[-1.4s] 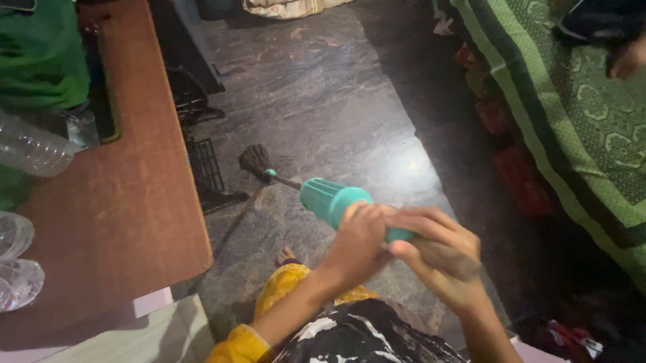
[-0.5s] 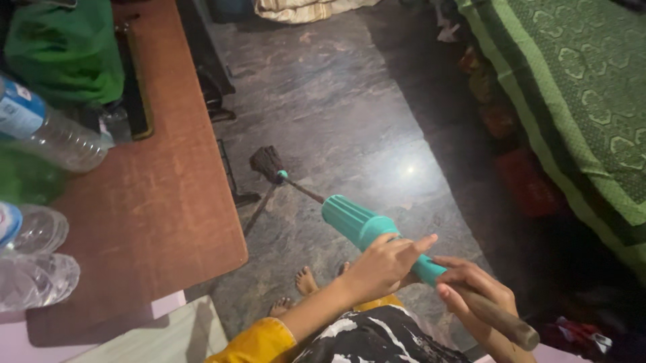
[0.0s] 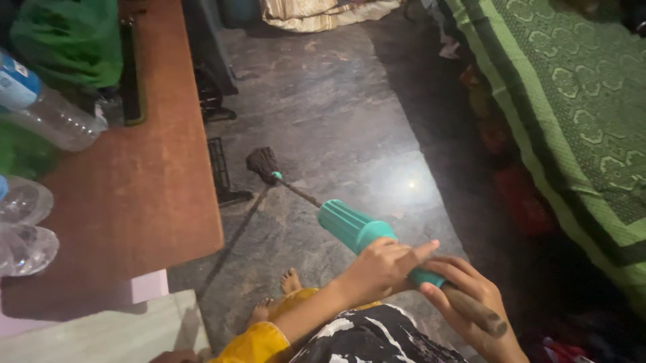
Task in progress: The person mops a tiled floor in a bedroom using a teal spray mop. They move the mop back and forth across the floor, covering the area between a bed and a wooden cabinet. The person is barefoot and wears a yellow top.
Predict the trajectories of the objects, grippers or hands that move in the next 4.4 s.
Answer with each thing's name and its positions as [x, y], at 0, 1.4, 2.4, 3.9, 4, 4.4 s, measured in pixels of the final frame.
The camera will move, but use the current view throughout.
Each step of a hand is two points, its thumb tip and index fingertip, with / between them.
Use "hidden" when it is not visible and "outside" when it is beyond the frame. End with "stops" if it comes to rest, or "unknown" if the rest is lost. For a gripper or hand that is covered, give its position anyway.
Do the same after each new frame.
mop with teal wringer sleeve: [345, 224] [362, 241] [297, 176] [291, 162] [292, 155] [311, 98]
left hand: [419, 290]/[432, 243] [441, 308]/[446, 278] [337, 223]/[341, 208] [316, 226]/[323, 214] [317, 217]/[324, 205] [339, 150]/[347, 139]
right hand: [426, 288]/[429, 270] [457, 300]/[460, 301] [346, 219]/[341, 215] [314, 234]/[314, 229] [318, 228]/[316, 222] [343, 152]/[340, 148]

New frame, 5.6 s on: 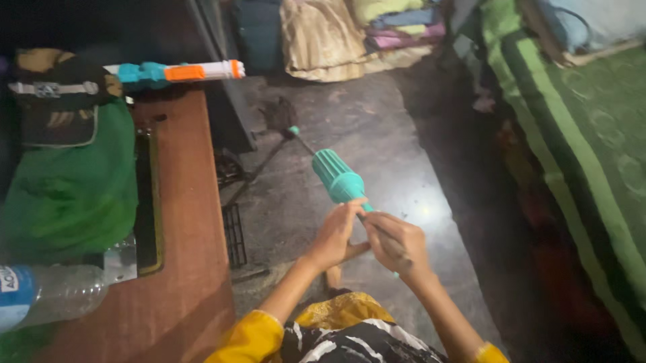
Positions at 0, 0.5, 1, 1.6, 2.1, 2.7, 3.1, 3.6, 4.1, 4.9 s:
mop with teal wringer sleeve: [335, 173] [373, 300] [378, 246] [355, 122] [355, 88] [348, 111] [377, 183] [380, 228] [354, 139] [378, 157]
left hand: [373, 242]/[365, 205] outside [443, 339]/[466, 331] [375, 178]/[379, 145] [426, 142]/[433, 74] [456, 326]/[457, 303] [402, 258]/[400, 208] [404, 287]/[419, 279] [368, 178]/[375, 180] [386, 210]/[403, 198]
right hand: [370, 226]/[367, 217] outside [416, 330]/[416, 322] [370, 170]/[368, 159] [382, 128]/[370, 122] [369, 155]/[367, 155] [414, 242]/[410, 230] [433, 331]/[443, 336] [370, 209]/[372, 203] [411, 236]/[398, 227]

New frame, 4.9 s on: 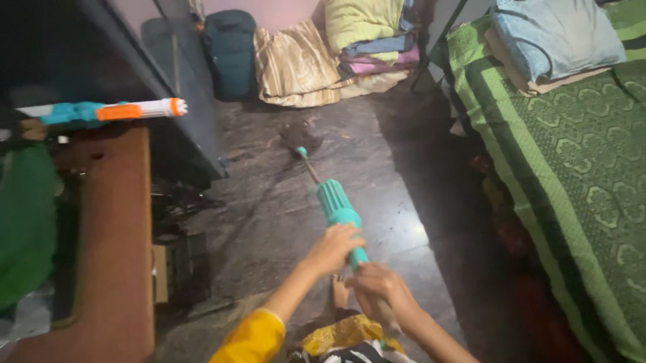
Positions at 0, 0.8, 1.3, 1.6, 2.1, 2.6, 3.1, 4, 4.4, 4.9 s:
mop with teal wringer sleeve: [336, 204] [389, 298] [357, 207] [322, 143] [352, 176] [407, 318] [407, 298] [337, 107] [362, 153] [398, 306]
left hand: [348, 254]/[365, 243] outside [390, 279]/[408, 257] [337, 197]/[347, 180] [382, 234]/[386, 216] outside outside [360, 145]/[365, 134] [386, 211]/[397, 199] outside
right hand: [362, 293]/[348, 285] outside [404, 284]/[397, 273] [340, 203]/[332, 199] [372, 240]/[365, 241] outside outside [358, 143]/[356, 142] [385, 215]/[380, 212] outside

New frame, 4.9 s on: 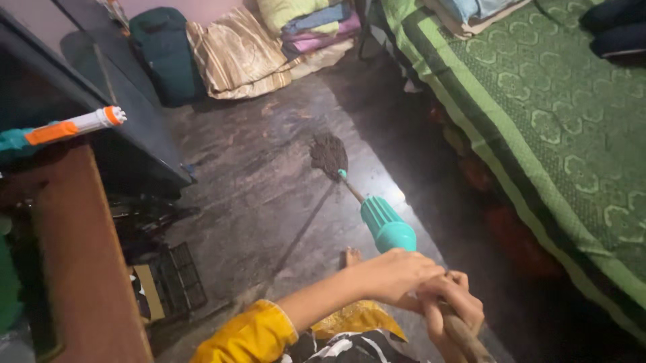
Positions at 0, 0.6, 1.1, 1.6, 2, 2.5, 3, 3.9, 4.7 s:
mop with teal wringer sleeve: [386, 223] [381, 167] [342, 88] [356, 105] [393, 181] [393, 196] [358, 78] [384, 91] [422, 257]
left hand: [428, 315]/[434, 284] [416, 232]/[418, 215] [367, 133]/[370, 119] [384, 151]/[387, 142] [443, 252]/[442, 232] [432, 272]/[438, 257] [369, 134]/[375, 120] [395, 147]/[401, 132] [427, 328]/[447, 311]
right hand: [427, 297]/[427, 297] [409, 223]/[410, 224] [360, 117]/[361, 120] [377, 142]/[374, 143] [440, 250]/[435, 246] [432, 266]/[431, 263] [360, 125]/[357, 120] [389, 140]/[385, 136] [422, 322]/[425, 326]

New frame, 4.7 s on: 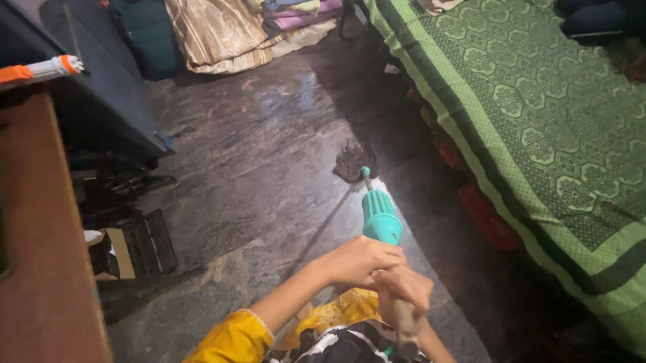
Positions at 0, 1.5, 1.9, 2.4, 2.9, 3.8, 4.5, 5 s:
mop with teal wringer sleeve: [381, 215] [382, 283] [394, 345] [389, 238] [406, 208] outside [363, 216] [356, 217]
left hand: [384, 282]/[402, 266] [374, 351]/[385, 329] outside [369, 299]/[378, 282] [404, 246]/[410, 239] outside [393, 287]/[405, 277] [374, 293]/[380, 271]
right hand: [377, 274]/[378, 275] outside outside [349, 308]/[350, 296] [386, 250]/[380, 241] outside [395, 283]/[394, 278] [363, 286]/[358, 282]

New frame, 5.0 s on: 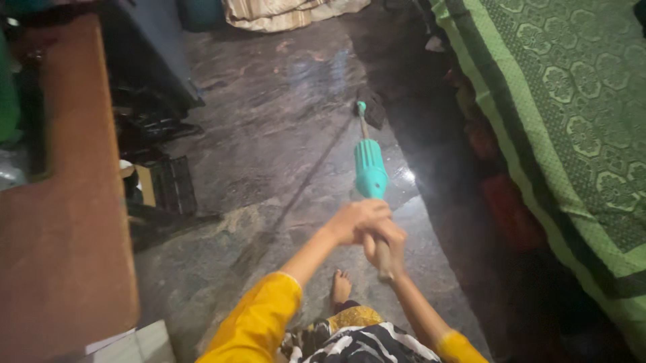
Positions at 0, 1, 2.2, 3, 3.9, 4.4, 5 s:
mop with teal wringer sleeve: [370, 166] [400, 300] [336, 202] [373, 322] [285, 202] [362, 276] [378, 287]
left hand: [377, 239]/[386, 220] outside [375, 264]/[375, 255] outside [371, 230]/[363, 217] [516, 345]/[498, 320] [528, 341]/[525, 331]
right hand: [368, 231]/[364, 226] outside [364, 282]/[357, 282] outside [366, 231]/[365, 240] [551, 334]/[532, 342] outside

